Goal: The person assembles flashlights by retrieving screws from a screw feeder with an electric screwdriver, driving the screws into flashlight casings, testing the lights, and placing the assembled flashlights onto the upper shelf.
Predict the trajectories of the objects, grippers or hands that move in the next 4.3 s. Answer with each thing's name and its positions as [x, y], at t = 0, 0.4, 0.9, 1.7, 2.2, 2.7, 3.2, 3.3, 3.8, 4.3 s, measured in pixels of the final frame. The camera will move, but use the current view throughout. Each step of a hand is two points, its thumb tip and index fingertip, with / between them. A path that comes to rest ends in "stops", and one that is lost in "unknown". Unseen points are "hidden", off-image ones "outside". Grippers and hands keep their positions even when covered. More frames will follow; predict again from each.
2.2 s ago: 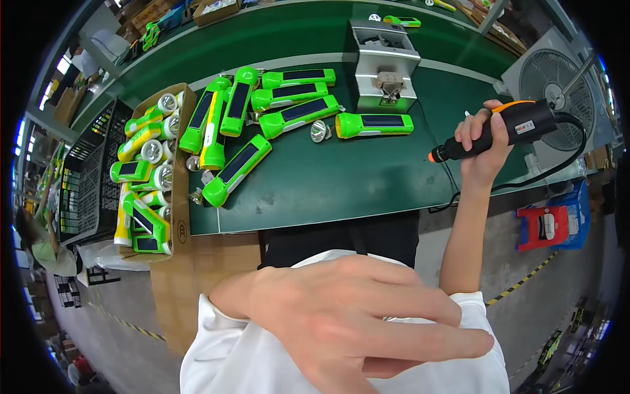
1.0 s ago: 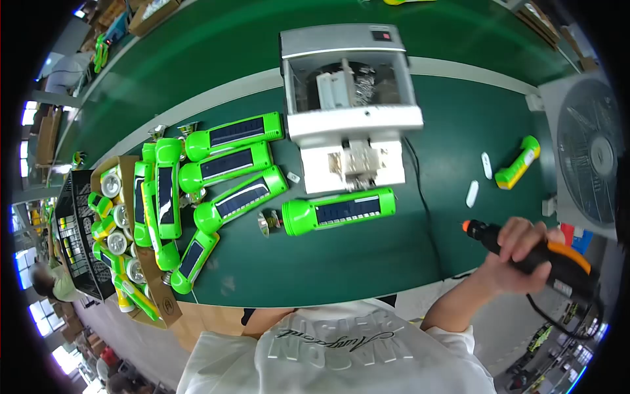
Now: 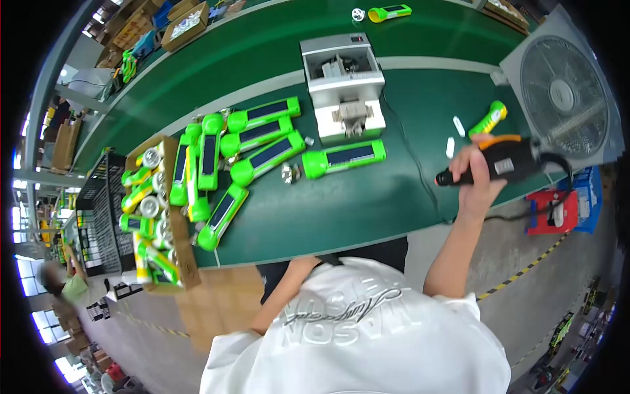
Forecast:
black and orange electric screwdriver: [492, 163] [510, 183] [519, 177] [541, 197] [543, 200] [545, 206] [465, 110] [450, 97] [410, 82] [379, 85]
green and yellow solar flashlight: [344, 158] [344, 158] [318, 167] [294, 6] outside outside hidden hidden hidden hidden
green and yellow solar flashlight: [488, 120] [488, 120] [488, 120] [488, 120] [494, 118] [461, 121] [290, 201] [299, 192] [321, 171] [323, 172]
right hand: [474, 151]/[475, 137] [490, 169]/[496, 160] [500, 167]/[505, 155] [520, 177]/[529, 172] [522, 181]/[534, 174] [527, 189]/[534, 179] [478, 97]/[455, 78] [467, 82]/[441, 63] [431, 67]/[398, 49] [360, 93]/[361, 60]

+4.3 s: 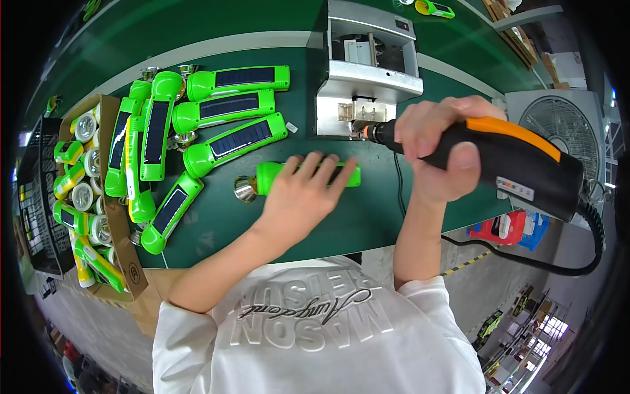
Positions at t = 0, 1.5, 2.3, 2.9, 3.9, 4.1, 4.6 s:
black and orange electric screwdriver: [487, 156] [446, 129] [438, 145] [434, 165] [432, 72] [454, 134] [441, 190]
green and yellow solar flashlight: [308, 175] [293, 170] [293, 172] [292, 172] [290, 176] [292, 175] [299, 173]
left hand: [325, 188]/[349, 160] [327, 182]/[330, 155] [328, 182]/[325, 154] [324, 182]/[326, 156] [328, 185]/[332, 163] stops
right hand: [463, 156]/[464, 93] [397, 127]/[405, 88] [375, 145]/[384, 122] [394, 175]/[397, 124] [409, 51]/[395, 31] [464, 127]/[431, 87] [446, 205]/[439, 149]

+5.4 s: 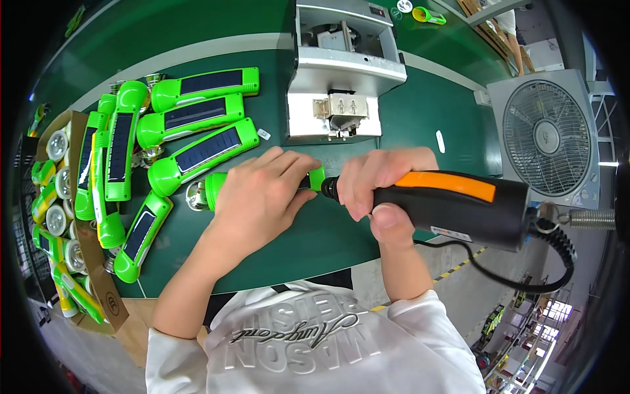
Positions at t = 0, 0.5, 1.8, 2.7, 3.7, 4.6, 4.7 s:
black and orange electric screwdriver: [438, 202] [505, 161] [423, 156] [409, 165] [401, 184] [439, 76] [408, 62]
green and yellow solar flashlight: [265, 185] [293, 182] [276, 181] [273, 180] [275, 181] [309, 181] [309, 184]
left hand: [307, 194]/[312, 169] [330, 199]/[335, 171] [274, 196]/[291, 169] [274, 195]/[289, 167] [272, 197]/[288, 169] [287, 197]/[290, 168] [288, 196]/[292, 158]
right hand: [377, 221]/[386, 171] [545, 163]/[523, 100] [411, 146]/[362, 83] [367, 160]/[362, 101] [321, 201]/[325, 147] [424, 35]/[391, 13] [412, 4]/[391, 3]

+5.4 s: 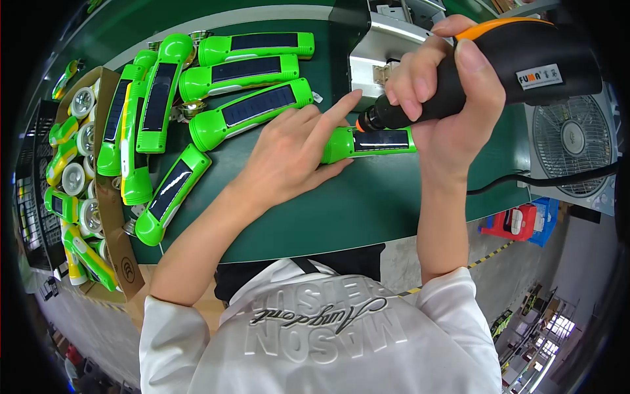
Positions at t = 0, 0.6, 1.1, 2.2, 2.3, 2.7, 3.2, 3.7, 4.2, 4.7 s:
black and orange electric screwdriver: [477, 77] [471, 82] [474, 86] [536, 200] [536, 195] [538, 192] [547, 187] [537, 155] [523, 98] [467, 42]
green and yellow solar flashlight: [366, 142] [359, 145] [365, 160] outside outside outside hidden hidden hidden hidden
green and yellow solar flashlight: [256, 45] [256, 45] [256, 45] [256, 45] [256, 45] [262, 41] [324, 175] [317, 170] [336, 153] [325, 153]
left hand: [337, 159]/[353, 92] [343, 158]/[355, 89] [342, 169]/[348, 90] outside outside [269, 48]/[286, 25] [318, 213]/[378, 165] [352, 195]/[375, 153] [370, 169]/[382, 141] [361, 171]/[374, 142]
right hand: [478, 58]/[437, 24] [442, 69]/[417, 54] [410, 83]/[405, 81] [539, 202]/[533, 178] [539, 200]/[532, 173] [539, 189]/[531, 157] [545, 176]/[539, 147] [558, 161]/[544, 111] [564, 112]/[539, 52] outside

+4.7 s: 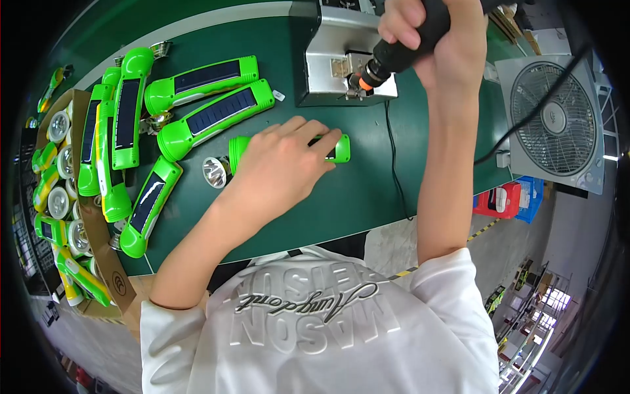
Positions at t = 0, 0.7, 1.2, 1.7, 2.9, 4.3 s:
black and orange electric screwdriver: [423, 28] [465, 144] [475, 154] [484, 163] [484, 143] [494, 122]
green and yellow solar flashlight: [289, 152] [299, 149] [313, 151] [329, 153] [355, 274] [318, 277]
left hand: [326, 166]/[336, 137] [325, 160]/[348, 131] unknown
right hand: outside [533, 129]/[515, 101] unknown

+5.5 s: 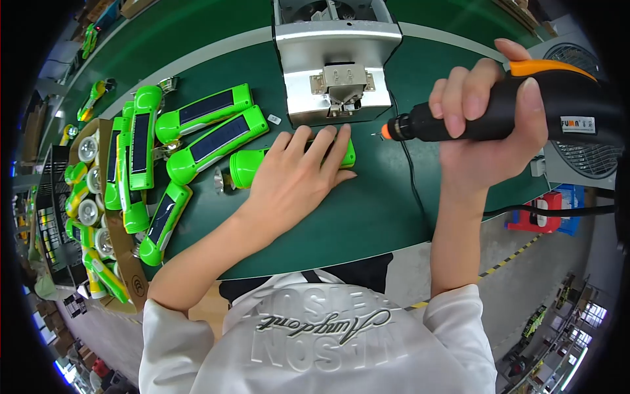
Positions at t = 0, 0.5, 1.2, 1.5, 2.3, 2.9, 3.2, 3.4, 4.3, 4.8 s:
black and orange electric screwdriver: [507, 108] [450, 91] [418, 95] [409, 101] [465, 90] [362, 16] [367, 43] [435, 73] [454, 137] [452, 164]
left hand: [338, 172]/[345, 129] [337, 167]/[331, 136] [334, 167]/[320, 145] [336, 166]/[316, 148] [336, 169]/[323, 137] [332, 173]/[334, 146] [332, 173]/[334, 150] [332, 172]/[334, 149] [342, 178]/[342, 163] [342, 179]/[342, 157]
right hand: [533, 92]/[483, 32] [480, 71]/[420, 24] [419, 89]/[389, 59] [385, 102]/[378, 76] [551, 89]/outside outside outside [425, 35]/[385, 8] [488, 130]/[428, 62] [488, 161]/[440, 80]

